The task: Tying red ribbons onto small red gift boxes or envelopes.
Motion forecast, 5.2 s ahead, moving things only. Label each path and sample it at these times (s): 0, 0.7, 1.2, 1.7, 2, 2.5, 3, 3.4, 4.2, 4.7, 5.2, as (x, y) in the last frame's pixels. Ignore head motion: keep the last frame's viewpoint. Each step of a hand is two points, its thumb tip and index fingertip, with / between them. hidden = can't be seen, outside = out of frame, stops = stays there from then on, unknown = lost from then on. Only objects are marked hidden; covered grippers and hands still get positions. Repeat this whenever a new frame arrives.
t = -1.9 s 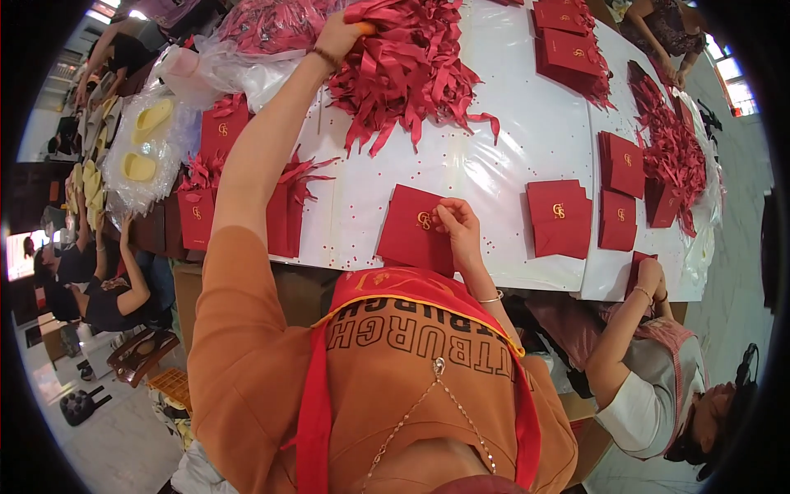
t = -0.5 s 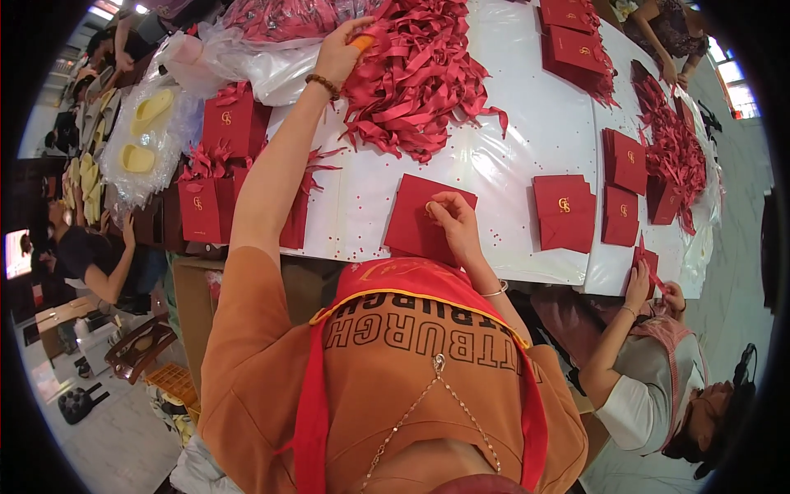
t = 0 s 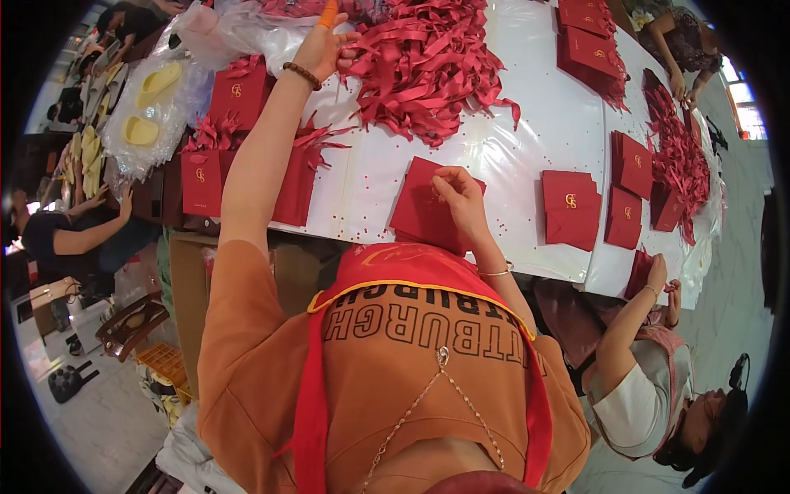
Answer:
red satin ribbon: (344, 59) (311, 100) (344, 153) (353, 155) (353, 156) (352, 155) (354, 155) (352, 151) (388, 196) stops
left hand: (333, 8)/(351, 19) (306, 62)/(315, 38) (387, 186)/(391, 171) (400, 180)/(407, 175) (406, 179)/(410, 174) (412, 180)/(412, 177) (415, 180)/(416, 176) (414, 176)/(410, 166) (420, 155)/(419, 156) (360, 134)/(348, 124) (397, 158)/(406, 152)
right hand: (437, 180)/(436, 174) (448, 174)/(447, 170) (429, 188)/(438, 163) (422, 190)/(425, 169) (428, 188)/(427, 173) (425, 186)/(425, 172) (425, 189)/(422, 178) (430, 193)/(433, 183) (421, 199)/(419, 189) (427, 191)/(433, 179) (413, 188)/(417, 176)

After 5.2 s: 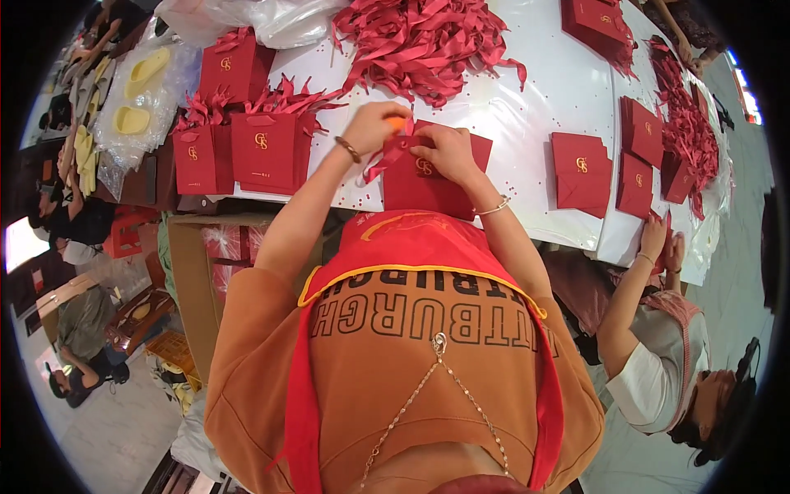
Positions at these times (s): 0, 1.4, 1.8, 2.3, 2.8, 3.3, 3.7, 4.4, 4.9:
left hand: (397, 120)/(406, 114) (438, 151)/(441, 149) (436, 153)/(439, 141) (436, 154)/(441, 144) (435, 150)/(442, 141) (439, 154)/(444, 141) (440, 157)/(444, 147) (444, 152)/(443, 146) (440, 151)/(434, 152)
right hand: (415, 151)/(419, 138) (452, 158)/(455, 149) (453, 156)/(451, 147) (453, 156)/(450, 149) (451, 162)/(451, 150) (452, 160)/(450, 146) (452, 161)/(449, 146) (456, 165)/(459, 152) (445, 166)/(452, 152)

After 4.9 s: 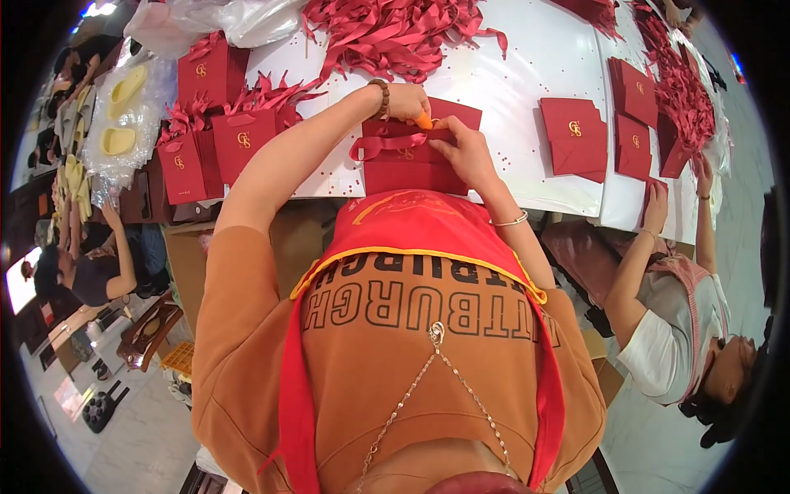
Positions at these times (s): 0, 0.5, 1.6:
red satin ribbon: (380, 144) (379, 147) (395, 164)
left hand: (426, 127)/(421, 129) (428, 122)/(422, 123) (413, 81)/(407, 93)

